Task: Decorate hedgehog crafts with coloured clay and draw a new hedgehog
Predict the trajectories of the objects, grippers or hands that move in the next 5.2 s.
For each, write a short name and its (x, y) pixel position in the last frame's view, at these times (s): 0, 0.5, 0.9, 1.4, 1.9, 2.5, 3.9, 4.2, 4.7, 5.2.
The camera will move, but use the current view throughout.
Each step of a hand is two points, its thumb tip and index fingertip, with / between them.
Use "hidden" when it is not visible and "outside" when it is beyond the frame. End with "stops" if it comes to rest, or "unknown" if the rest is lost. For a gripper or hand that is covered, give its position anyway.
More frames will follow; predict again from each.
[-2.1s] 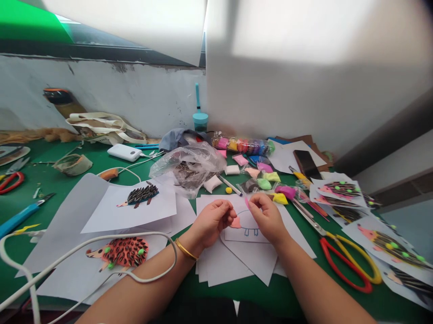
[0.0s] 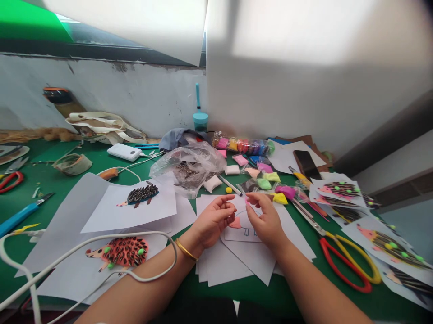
left hand: (236, 209)/(234, 198) (237, 209)/(235, 204) (231, 201)/(234, 214) (235, 205)/(233, 216) (234, 203)/(234, 214) (232, 201)/(233, 216) (228, 239)/(225, 217) stops
right hand: (249, 206)/(246, 197) (248, 207)/(243, 200) (248, 207)/(243, 201) (248, 207)/(243, 202) (247, 207)/(242, 202) (244, 212)/(239, 208) (229, 221)/(226, 222) (230, 222)/(226, 223) (233, 225)/(227, 226) (234, 224)/(226, 223)

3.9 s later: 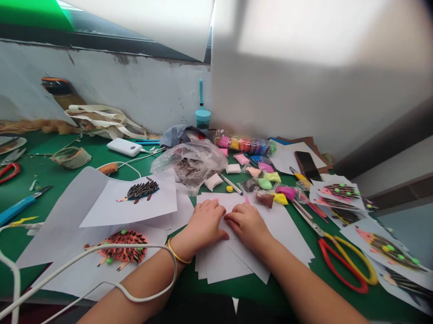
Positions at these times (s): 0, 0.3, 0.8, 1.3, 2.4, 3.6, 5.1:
brown clay packet: (265, 199) (265, 199) (265, 199) (265, 199) (265, 199) (265, 197) (247, 204)
left hand: (228, 238)/(225, 215) (228, 237)/(225, 215) (228, 238)/(225, 216) (227, 238)/(225, 215) (227, 238)/(225, 214) (227, 238)/(228, 216) (238, 197)/(237, 192)
right hand: (229, 220)/(226, 221) (230, 220)/(226, 221) (233, 223)/(227, 224) (234, 222)/(226, 221) (239, 219)/(229, 217) (268, 204)/(266, 195) (240, 210)/(245, 205)

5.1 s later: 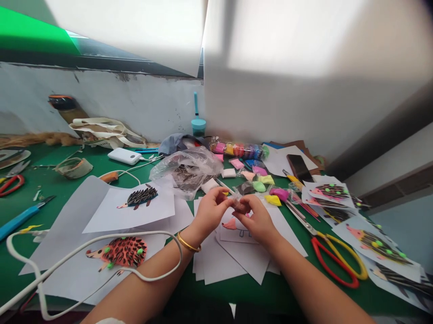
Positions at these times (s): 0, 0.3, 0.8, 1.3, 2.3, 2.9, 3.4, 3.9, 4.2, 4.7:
brown clay packet: (240, 206) (233, 209) (219, 206) hidden hidden hidden hidden hidden hidden hidden
magenta clay packet: (279, 193) (279, 193) (275, 192) (255, 194) (241, 210) (240, 211) (232, 201) stops
left hand: (232, 200)/(232, 195) (224, 198)/(227, 202) (211, 196)/(217, 195) (233, 206)/(233, 201) (232, 207)/(233, 210) (235, 209)/(228, 214) (239, 209)/(231, 216) (238, 211)/(231, 220) (238, 212)/(232, 219) (235, 215)/(236, 218)
right hand: (235, 212)/(239, 207) (231, 218)/(233, 209) (276, 191)/(278, 191) (256, 197)/(255, 189) (238, 212)/(236, 204) (237, 213)/(235, 204) (232, 218)/(236, 217) (236, 215)/(236, 217) stops

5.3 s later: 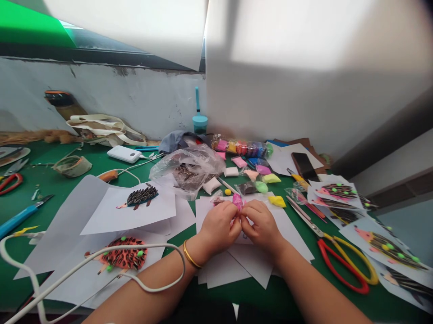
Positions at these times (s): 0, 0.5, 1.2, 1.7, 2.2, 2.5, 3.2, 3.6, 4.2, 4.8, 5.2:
magenta clay packet: (237, 202) (240, 206) (245, 211) (243, 215) (243, 216) (243, 212) (273, 199) (269, 200) (271, 201) stops
left hand: (237, 218)/(237, 221) (237, 213)/(236, 220) (235, 208)/(236, 209) (236, 208)/(238, 211) (238, 209)/(240, 212) (230, 202)/(231, 206) (228, 197)/(226, 192) (226, 193)/(228, 194) (229, 195)/(230, 195) (238, 206)/(232, 199) (230, 197)/(232, 200)
right hand: (242, 215)/(239, 219) (248, 212)/(249, 221) (241, 214)/(238, 207) (239, 218)/(237, 207) (237, 218)/(237, 207) (239, 216)/(238, 201) (266, 198)/(269, 187) (265, 198)/(269, 185) (257, 201)/(257, 190) (235, 217)/(234, 212) (236, 218)/(232, 216)

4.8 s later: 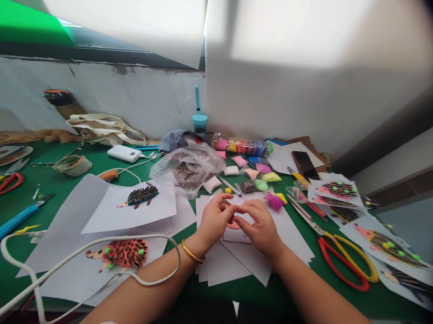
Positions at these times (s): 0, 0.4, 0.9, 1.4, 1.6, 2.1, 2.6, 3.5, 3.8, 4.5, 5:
left hand: (239, 205)/(232, 198) (230, 196)/(233, 198) (243, 213)/(247, 207) (232, 203)/(232, 210) (234, 204)/(235, 207) (236, 206)/(238, 211) (235, 234)/(234, 233) (235, 254)/(233, 236) (233, 256)/(231, 239) (230, 249)/(231, 242) (228, 245)/(230, 245)
right hand: (235, 216)/(234, 210) (236, 216)/(233, 214) (244, 208)/(239, 214) (251, 204)/(241, 207) (255, 202)/(246, 204) (258, 201)/(249, 202) (260, 200)/(251, 201) (245, 248)/(235, 236) (245, 249)/(234, 237) (244, 248)/(235, 238) (241, 250)/(230, 237)

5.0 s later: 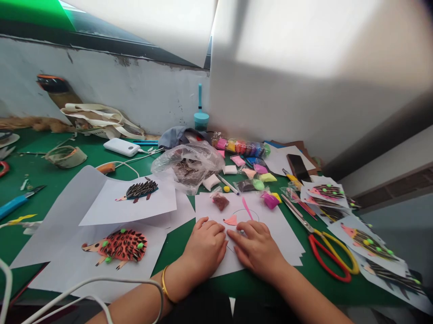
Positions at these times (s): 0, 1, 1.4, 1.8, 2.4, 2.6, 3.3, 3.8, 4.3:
left hand: (226, 240)/(227, 240) (225, 240)/(227, 241) (226, 241)/(227, 241) (225, 240)/(226, 240) (230, 237)/(235, 229) (235, 237)/(240, 233) (232, 238)/(235, 238) (234, 241)/(236, 240) (231, 240)/(233, 242)
right hand: (238, 245)/(228, 233) (244, 239)/(233, 231) (241, 241)/(232, 236) (237, 237)/(233, 235) (237, 233)/(237, 240) (237, 233)/(236, 242) (235, 238)/(234, 243) (234, 239)/(236, 246) (241, 234)/(242, 240)

